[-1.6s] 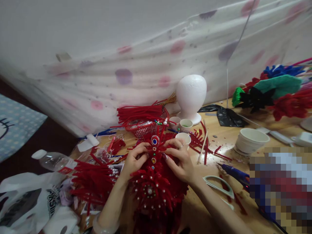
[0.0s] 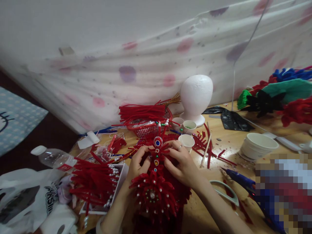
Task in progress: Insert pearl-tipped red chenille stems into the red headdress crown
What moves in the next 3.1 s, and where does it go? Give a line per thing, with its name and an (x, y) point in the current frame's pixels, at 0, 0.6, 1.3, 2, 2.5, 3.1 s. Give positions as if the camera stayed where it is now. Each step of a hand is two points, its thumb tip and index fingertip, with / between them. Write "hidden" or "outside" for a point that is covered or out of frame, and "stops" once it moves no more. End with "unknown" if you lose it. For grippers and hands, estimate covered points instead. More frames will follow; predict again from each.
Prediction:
red decorated headdress: (160, 178) (160, 178) (161, 173) (161, 173) (167, 175) (167, 187)
left hand: (150, 155)/(155, 151) (151, 155)/(154, 149) (147, 153)/(148, 146) (144, 143)/(144, 146) (128, 151)/(124, 151) outside
right hand: (165, 157)/(160, 158) (167, 158)/(159, 158) (176, 143)/(170, 149) (171, 149)/(160, 148) (189, 144)/(181, 154) (205, 179)/(189, 180)

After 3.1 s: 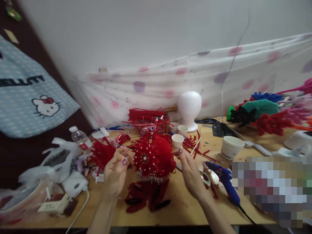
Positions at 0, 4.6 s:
left hand: (128, 158)/(125, 164) (135, 161)/(135, 159)

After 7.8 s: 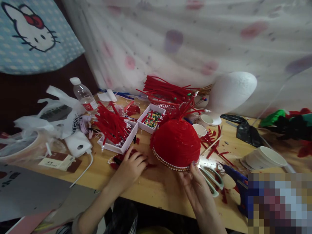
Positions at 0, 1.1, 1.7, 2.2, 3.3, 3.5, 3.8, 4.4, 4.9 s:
red decorated headdress: (176, 144) (175, 157) (177, 157) (175, 159) (178, 167) stops
left hand: (144, 166)/(149, 165) (175, 160)/(169, 135) (175, 146)/(173, 136) (179, 161)/(170, 140) (177, 159)/(174, 140) (177, 160)/(175, 140) (174, 161)/(178, 143) (178, 158)/(180, 138) (176, 155)/(179, 139)
right hand: (190, 160)/(190, 152) (183, 141)/(180, 137) (179, 137)/(181, 141) (183, 145)/(179, 140) (184, 144)/(177, 141) (183, 145)/(174, 142) (182, 149)/(174, 142) (182, 156)/(179, 146) (184, 156)/(184, 152)

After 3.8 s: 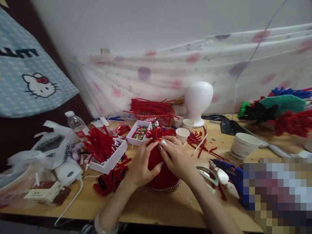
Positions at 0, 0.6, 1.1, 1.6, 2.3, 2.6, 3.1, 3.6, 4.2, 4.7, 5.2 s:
red decorated headdress: (162, 166) (164, 165) (162, 162) (160, 161) (158, 167) (157, 169) (158, 169) (159, 169) (159, 166) (155, 165) (157, 161)
left hand: (158, 162)/(157, 143) (160, 157)/(159, 140) (158, 155)/(159, 140) (157, 155)/(158, 141) (154, 142)/(156, 136) (156, 138)/(157, 138) (156, 139)/(156, 137) (158, 138)/(160, 137) (152, 139)/(155, 138) (152, 141)/(157, 139) (87, 134)/(90, 140)
right hand: (161, 148)/(154, 143) (162, 154)/(157, 144) (164, 153)/(162, 150) (165, 153)/(162, 142) (164, 136)/(158, 135) (161, 138)/(158, 135) (162, 135)/(161, 133) (166, 141)/(159, 132) (162, 137)/(158, 138) (163, 139)/(159, 138) (185, 152)/(178, 145)

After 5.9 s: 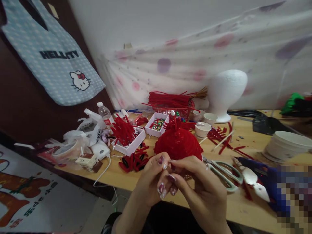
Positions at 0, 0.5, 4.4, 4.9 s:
bunch of pearl-tipped red chenille stems: hidden hidden (233, 218) (241, 202)
left hand: (165, 157)/(166, 173) (177, 161)/(182, 176) (184, 193)/(182, 202) (211, 206)/(201, 202)
right hand: (171, 173)/(170, 165) (183, 171)/(183, 171) outside (229, 192)/(214, 200)

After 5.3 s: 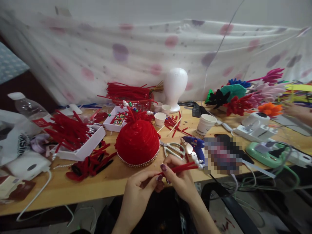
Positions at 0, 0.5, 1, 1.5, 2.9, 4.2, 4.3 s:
bunch of pearl-tipped red chenille stems: (183, 168) (180, 166) (185, 183) (169, 165) (120, 145) (136, 114) (136, 115)
left hand: (161, 174)/(164, 175) (158, 172)/(162, 178) (159, 171)/(163, 180) (151, 169)/(156, 177) (123, 143)/(126, 140) (126, 112)/(130, 111) (126, 111)/(130, 111)
right hand: (160, 164)/(164, 175) (158, 162)/(166, 176) (159, 164)/(170, 180) (150, 158)/(165, 170) (142, 159)/(147, 162) (140, 122)/(137, 124) (140, 125)/(136, 125)

